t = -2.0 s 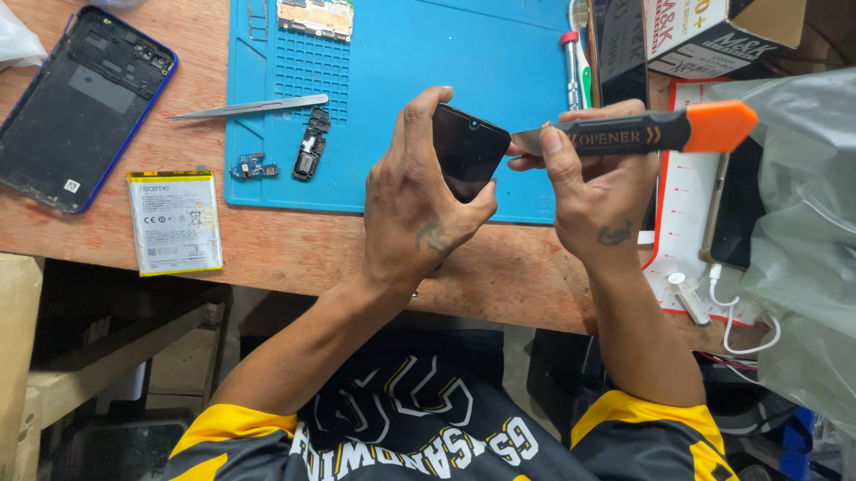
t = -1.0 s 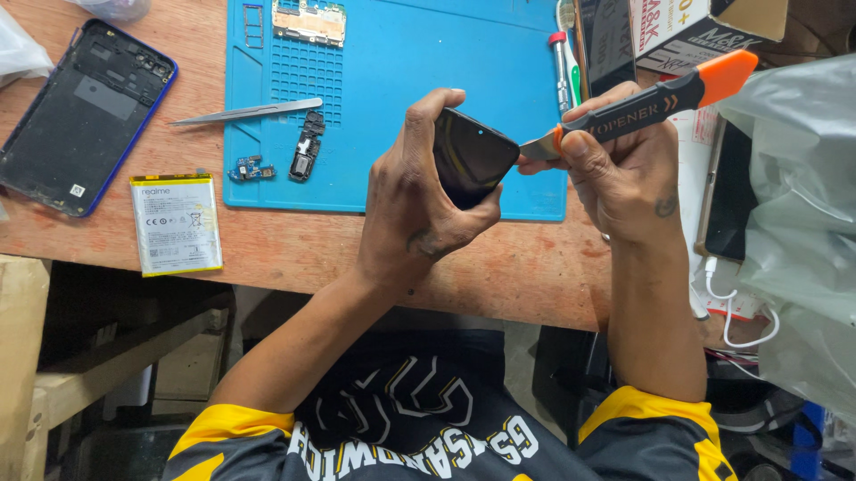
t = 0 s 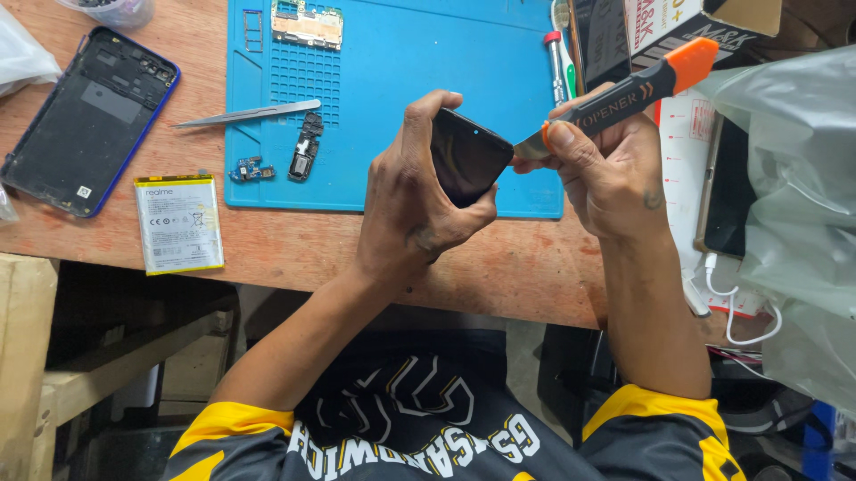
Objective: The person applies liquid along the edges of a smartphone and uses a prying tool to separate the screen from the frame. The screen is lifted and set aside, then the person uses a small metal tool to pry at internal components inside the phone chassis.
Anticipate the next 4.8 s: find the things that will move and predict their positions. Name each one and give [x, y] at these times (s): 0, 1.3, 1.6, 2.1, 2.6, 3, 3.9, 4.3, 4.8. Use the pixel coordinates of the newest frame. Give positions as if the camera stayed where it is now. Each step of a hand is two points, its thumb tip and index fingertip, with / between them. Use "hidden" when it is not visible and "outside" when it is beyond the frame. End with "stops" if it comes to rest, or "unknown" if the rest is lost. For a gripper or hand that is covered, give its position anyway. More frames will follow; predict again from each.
black and orange prying tool: [619, 102] [579, 113] [605, 110] [578, 122] [583, 124] [589, 120] [583, 123] [674, 122] [672, 160]
left hand: [494, 187]/[454, 95] [500, 194]/[455, 94] [499, 192]/[453, 94] [491, 196]/[457, 98] [495, 196]/[467, 101] [497, 199]/[468, 101] [500, 203]/[468, 95] [504, 196]/[459, 87] [515, 196]/[464, 87]
right hand: [561, 129]/[555, 119] [559, 125]/[542, 126] [558, 133]/[545, 128] [557, 131]/[547, 133] [557, 132]/[547, 133] [559, 133]/[544, 136] [537, 157]/[526, 140] [586, 145]/[578, 132] [573, 155]/[590, 140]

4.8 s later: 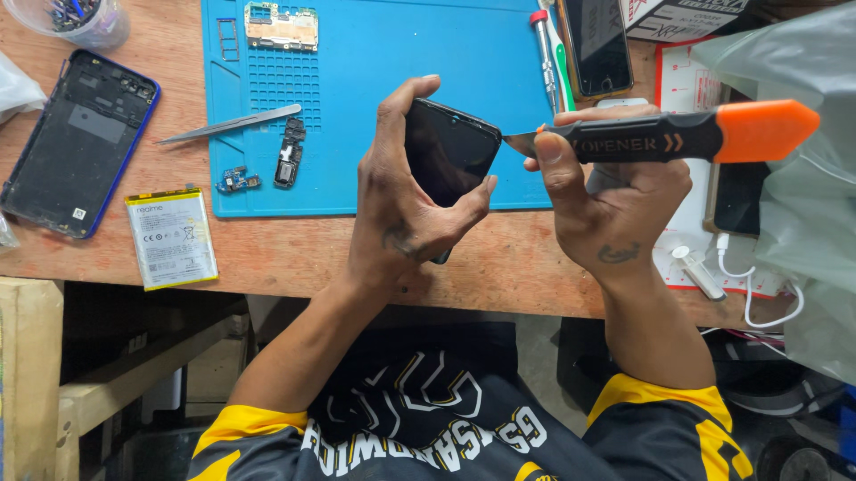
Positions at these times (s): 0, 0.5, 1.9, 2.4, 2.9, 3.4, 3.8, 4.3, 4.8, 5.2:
black smartphone (screen and frame): [448, 159] [448, 155] [461, 161] [444, 165] [446, 158] [443, 160] [441, 159] [447, 176] [459, 182] [459, 179]
black and orange prying tool: [653, 138] [569, 186] [609, 91] [600, 101] [651, 152] [566, 204] [575, 205] [628, 127] [644, 174] [636, 181]
left hand: [495, 186]/[431, 76] [483, 173]/[417, 81] [509, 186]/[447, 89] [495, 183]/[433, 85] [495, 174]/[421, 88] [493, 165]/[413, 99] [482, 166]/[404, 110] [495, 176]/[417, 122] [511, 204]/[441, 113] [496, 200]/[437, 102]
right hand: [546, 139]/[566, 121] [503, 150]/[535, 145] [530, 137]/[527, 136] [542, 144]/[530, 136] [536, 145]/[564, 126] [496, 160]/[528, 153] [492, 158]/[533, 146] [525, 162]/[540, 147] [522, 207]/[535, 169] [520, 196]/[533, 166]

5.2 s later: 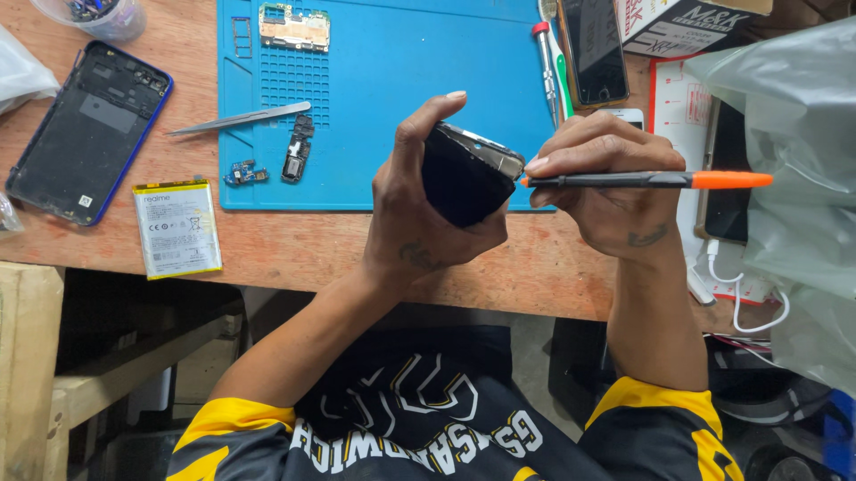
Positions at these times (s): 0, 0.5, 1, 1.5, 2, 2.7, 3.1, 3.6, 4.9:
black smartphone (screen and frame): [468, 175] [458, 159] [455, 158] [453, 160] [456, 161] [454, 163] [455, 167] [460, 169] [470, 174]
black and orange prying tool: [642, 179] [673, 182] [614, 207] [579, 229] [546, 248] [628, 178] [657, 152] [658, 169] [663, 108]
left hand: [503, 198]/[449, 97] [499, 175]/[425, 94] [493, 168]/[419, 94] [486, 164]/[418, 98] [497, 161]/[419, 106] [487, 166]/[418, 113] [491, 171]/[425, 118] [494, 172]/[430, 117] [508, 186]/[451, 112]
right hand: [527, 194]/[541, 163] [579, 160]/[615, 129] [526, 163]/[567, 142] [511, 167]/[541, 156] [497, 171]/[514, 168] [529, 148]/[557, 126] [544, 144]/[574, 124] [540, 153]/[567, 131] [562, 151]/[567, 131]

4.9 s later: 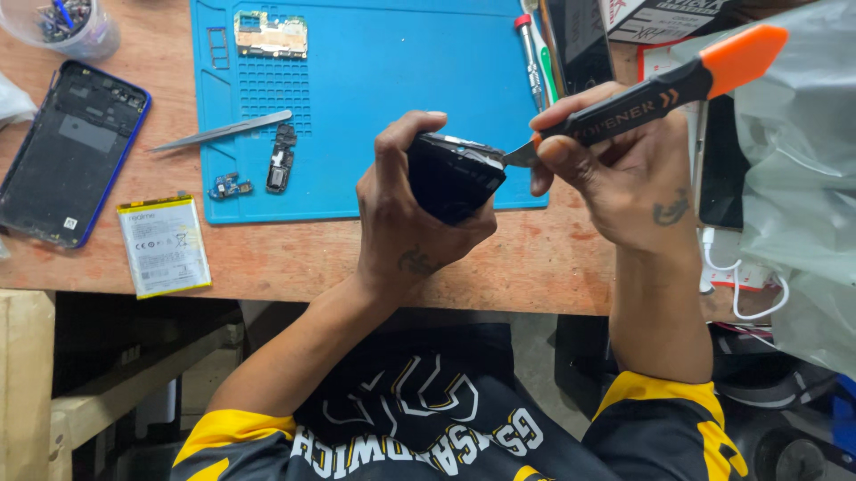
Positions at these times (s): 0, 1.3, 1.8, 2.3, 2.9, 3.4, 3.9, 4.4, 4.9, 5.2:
black smartphone (screen and frame): [453, 176] [450, 160] [446, 157] [439, 158] [432, 156] [428, 158] [426, 156] [425, 156] [410, 154] [420, 158]
black and orange prying tool: [642, 102] [622, 102] [611, 102] [594, 126] [587, 132] [560, 113] [550, 131] [529, 126] [533, 142] [539, 144]
left hand: [494, 186]/[429, 117] [498, 173]/[432, 101] [491, 169]/[425, 102] [487, 169]/[421, 98] [484, 166]/[412, 86] [482, 165]/[410, 90] [479, 178]/[402, 71] [469, 175]/[403, 67] [454, 165]/[391, 63] [458, 182]/[406, 63]
right hand: [544, 150]/[549, 129] [533, 128]/[528, 120] [527, 130]/[516, 117] [511, 138]/[506, 121] [507, 133]/[526, 126] [511, 125]/[521, 139] [495, 135]/[504, 142] [496, 122]/[498, 134] [505, 136]/[509, 119] [507, 156]/[511, 129]

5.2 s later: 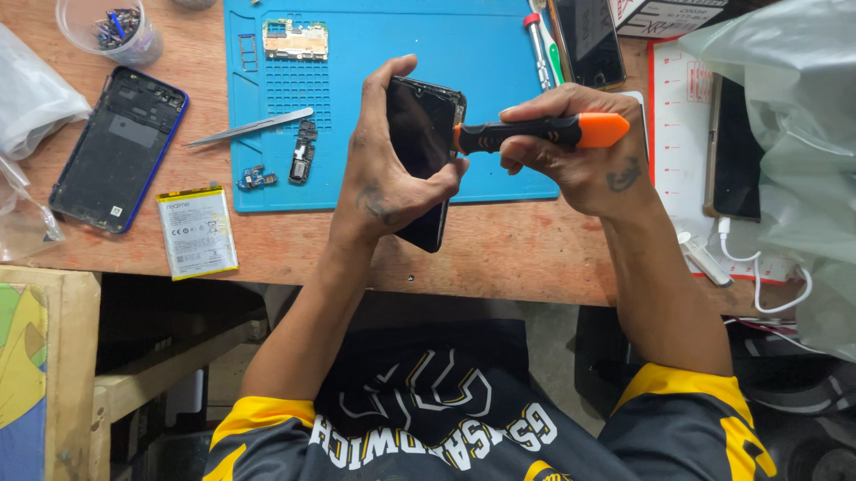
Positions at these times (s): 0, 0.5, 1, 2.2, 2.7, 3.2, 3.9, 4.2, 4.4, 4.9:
black smartphone (screen and frame): [425, 150] [428, 150] [419, 145] [431, 145] [435, 144] [433, 141] [439, 142] [455, 127] [492, 129] [514, 135]
black and orange prying tool: [538, 134] [541, 144] [522, 127] [539, 165] [541, 150] [541, 156] [531, 121] [521, 140] stops
left hand: [462, 172]/[412, 63] [457, 172]/[416, 65] [455, 165]/[398, 54] [449, 176]/[418, 60] [457, 173]/[416, 56] [455, 173]/[419, 55] [457, 183]/[412, 38] [466, 186]/[432, 45] [490, 195]/[477, 63] [485, 210]/[503, 74]
right hand: [507, 146]/[511, 121] [505, 154]/[511, 125] [520, 107]/[518, 110] [496, 167]/[500, 137] [496, 146]/[499, 122] [491, 154]/[499, 124] [502, 111]/[545, 37] [518, 133]/[533, 55] [505, 214]/[501, 84] [488, 189]/[517, 70]

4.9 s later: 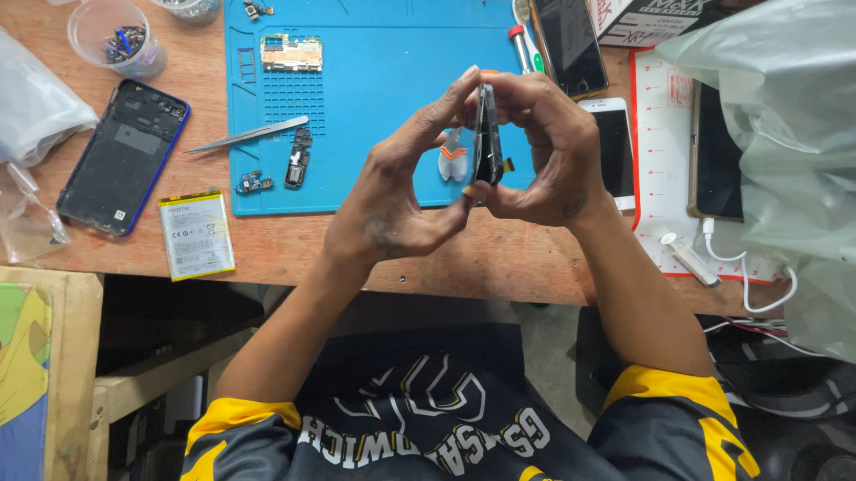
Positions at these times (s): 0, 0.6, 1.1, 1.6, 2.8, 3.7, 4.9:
black smartphone (screen and frame): [486, 136] [490, 130] [486, 140] [493, 147] [496, 147] [498, 148] [485, 146]
left hand: [462, 208]/[472, 81] [493, 169]/[483, 93] [475, 161]/[498, 89] [491, 173]/[510, 94] [488, 185]/[495, 91] [490, 192]/[482, 95] [438, 146]/[437, 79]
right hand: [465, 188]/[486, 78] [465, 169]/[507, 84] [464, 178]/[501, 88] [476, 187]/[511, 93] [486, 188]/[503, 91] [497, 190]/[502, 87] [503, 194]/[532, 86]

